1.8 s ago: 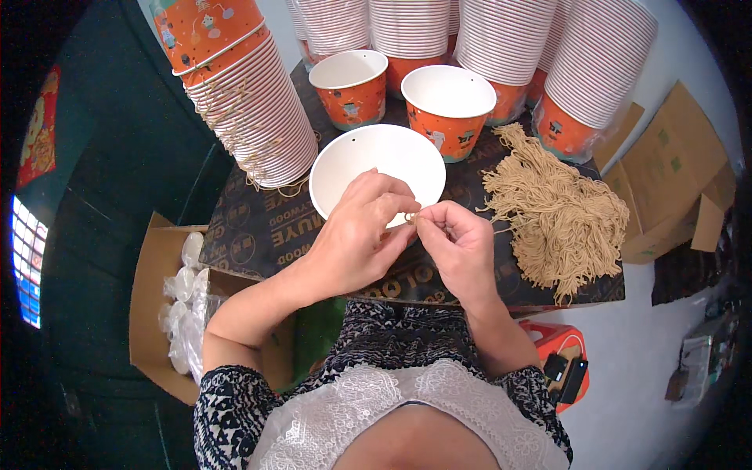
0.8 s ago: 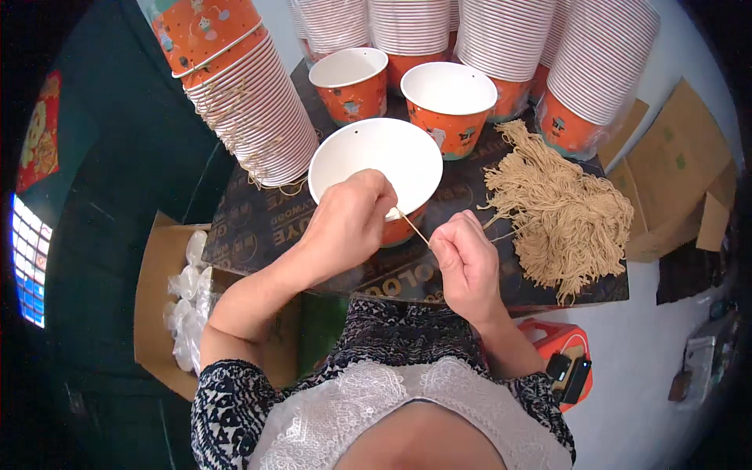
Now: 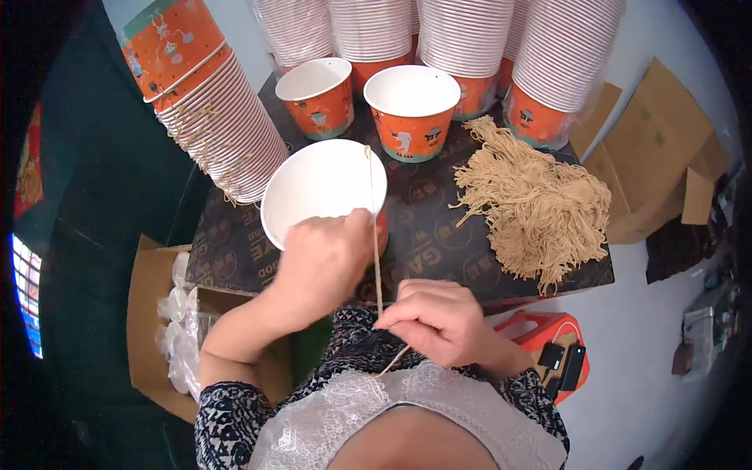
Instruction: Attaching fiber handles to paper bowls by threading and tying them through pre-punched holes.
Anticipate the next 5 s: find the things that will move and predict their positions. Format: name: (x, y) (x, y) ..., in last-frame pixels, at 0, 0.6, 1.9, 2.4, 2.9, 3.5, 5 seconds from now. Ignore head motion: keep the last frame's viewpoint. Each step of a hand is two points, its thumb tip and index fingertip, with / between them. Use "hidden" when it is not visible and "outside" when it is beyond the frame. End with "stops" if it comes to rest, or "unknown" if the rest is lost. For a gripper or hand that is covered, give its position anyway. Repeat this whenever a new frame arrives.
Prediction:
orange paper bowl: (325, 200) (350, 200) stops
tan fiber string: (378, 270) (434, 224) (439, 232) (436, 232) (438, 233) (428, 245) (420, 251)
left hand: (366, 236)/(357, 224) (403, 417)/(423, 419) (497, 464)/(523, 469) outside outside (388, 285)/(384, 273) (284, 222)/(298, 198)
right hand: (390, 327)/(386, 323) (439, 247)/(435, 247) (447, 239)/(445, 250) (445, 239)/(443, 250) (447, 242)/(443, 253) (441, 234)/(422, 232) (440, 261)/(442, 264)

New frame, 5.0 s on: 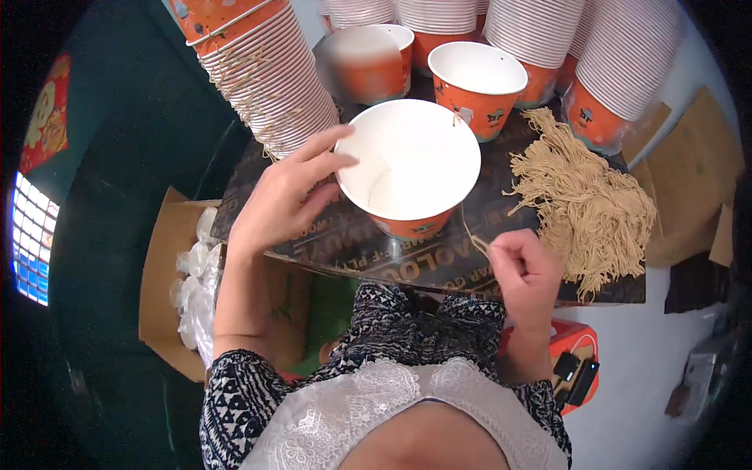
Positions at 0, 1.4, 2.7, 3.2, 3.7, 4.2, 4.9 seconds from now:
orange paper bowl: (408, 168) (446, 168) (434, 164) (437, 158) (434, 162) (434, 163) (427, 173)
tan fiber string: (472, 235) (489, 203) (486, 211) (486, 209) (498, 211) (504, 175) (490, 181)
left hand: (329, 183)/(350, 159) (437, 185)/(432, 175) (453, 217)/(449, 191) (450, 200)/(458, 194) (460, 201)/(449, 199) (463, 215)/(445, 214) (469, 205)/(462, 209)
right hand: (491, 249)/(494, 252) (488, 211)/(496, 212) (472, 214)/(480, 213) (467, 215)/(477, 212) (511, 213)/(515, 205) (506, 162)/(504, 146) (490, 175)/(490, 157)

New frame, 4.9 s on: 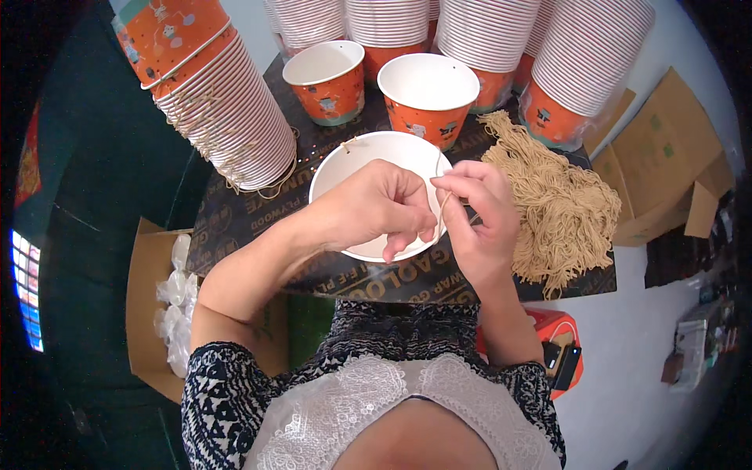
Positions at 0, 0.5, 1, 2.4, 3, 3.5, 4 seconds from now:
orange paper bowl: (382, 197) (378, 201) (375, 205) (371, 200) stops
tan fiber string: (442, 202) (432, 177) (423, 189) (424, 187) (418, 187) stops
left hand: (423, 228)/(416, 232) (437, 232)/(434, 237) (434, 215)/(427, 232) (431, 211)/(422, 219) (429, 218)/(419, 215) (422, 236)/(416, 225) (421, 232)/(418, 224)
right hand: (443, 194)/(441, 179) (432, 190)/(425, 171) (455, 232)/(459, 219) (432, 226)/(439, 224) (419, 242)/(427, 237) (434, 239)/(437, 233) (422, 244)/(431, 238)

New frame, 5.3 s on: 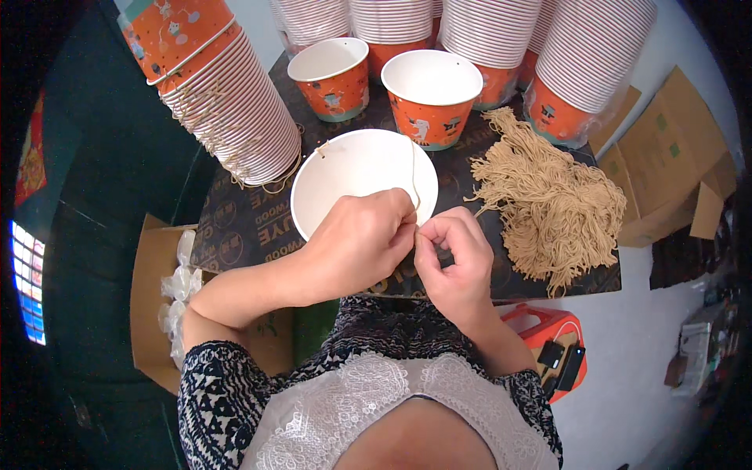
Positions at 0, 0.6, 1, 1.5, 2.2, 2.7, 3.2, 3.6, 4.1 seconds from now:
orange paper bowl: (364, 195) (369, 194) (372, 195) (370, 196) (370, 196) (368, 194) (365, 200) (360, 204) (347, 199)
tan fiber string: (416, 195) (420, 196) (419, 197) (419, 198) (417, 203) (421, 203) (417, 213) (419, 208) (411, 203)
left hand: (406, 230)/(408, 216) (407, 238)/(398, 226) (408, 235)/(396, 226) (408, 225)/(398, 224) (407, 226)/(406, 224) (400, 218)/(401, 218) (388, 230)/(384, 223) (382, 234)/(379, 226) (366, 246)/(367, 241)
right hand: (419, 239)/(427, 238) (430, 230)/(427, 221) (421, 229)/(425, 226) (428, 238)/(435, 233) (419, 244)/(426, 236) (433, 247)/(438, 236) (395, 261)/(409, 248) (409, 246)/(418, 241) (404, 263)/(409, 242)

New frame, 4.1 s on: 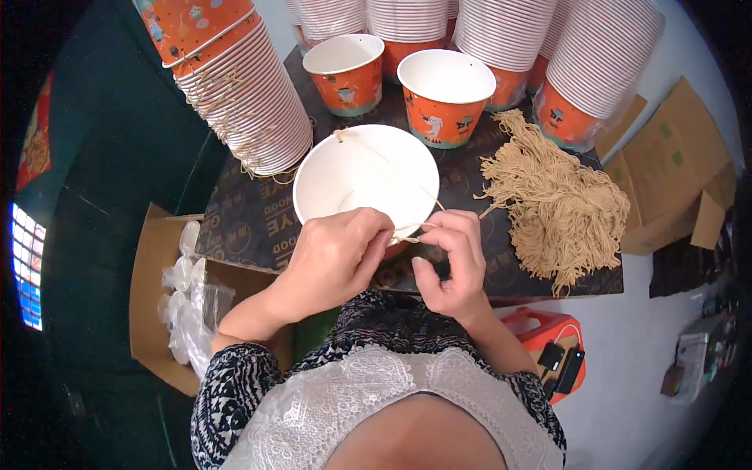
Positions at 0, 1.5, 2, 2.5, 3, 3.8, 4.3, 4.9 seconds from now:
tan fiber string: (428, 196) (402, 186) (400, 191) (402, 193) (399, 187) (404, 187) (407, 188) (441, 200)
left hand: (382, 237)/(383, 231) (385, 241)/(394, 227) (389, 241)/(393, 228) (385, 241)/(398, 224) (387, 225)/(388, 215) (390, 243)/(391, 226) (393, 235)/(400, 223) (386, 230)/(388, 225)
right hand: (417, 256)/(424, 235) (412, 221)/(418, 219) (409, 223)/(414, 218) (409, 231)/(412, 225) (411, 233)/(413, 227) (413, 231)/(416, 231) (412, 236)/(415, 233) (433, 250)/(437, 238)

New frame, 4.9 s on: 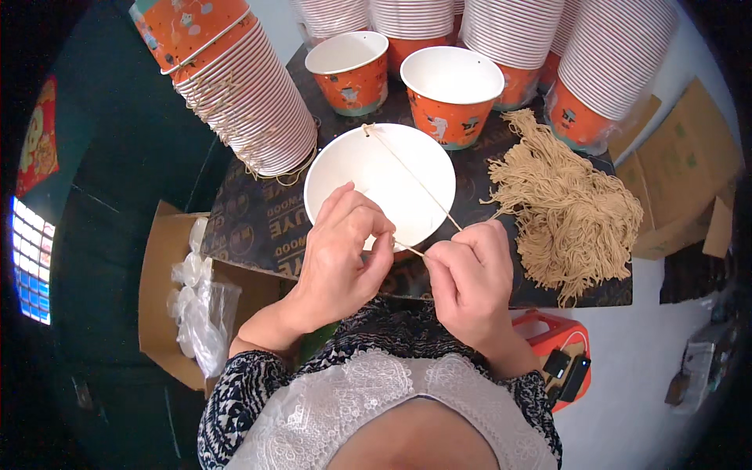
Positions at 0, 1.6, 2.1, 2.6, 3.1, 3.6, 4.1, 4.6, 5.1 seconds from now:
orange paper bowl: (380, 190) (387, 223) (97, 119) (165, 5) (201, 20) stops
tan fiber string: (441, 207) (456, 189) (375, 104) (292, 36) outside hidden hidden hidden hidden
orange paper bowl: (349, 73) (349, 73) (349, 73) (349, 73) (349, 73) (356, 68) (327, 54) (362, 193) (370, 192)
left hand: (383, 237)/(385, 233) (313, 217)/(309, 221) (74, 101)/(67, 105) outside outside (347, 82)/(346, 68) (358, 92)/(353, 89) (399, 254)/(397, 228) (438, 332)/(442, 319)
right hand: (431, 259)/(435, 248) (509, 246)/(506, 240) (502, 240)/(497, 241) (498, 246)/(493, 246) (496, 247)/(491, 245) (480, 247)/(474, 245) (512, 243)/(510, 237) (516, 217)/(516, 213) (490, 241)/(494, 236)

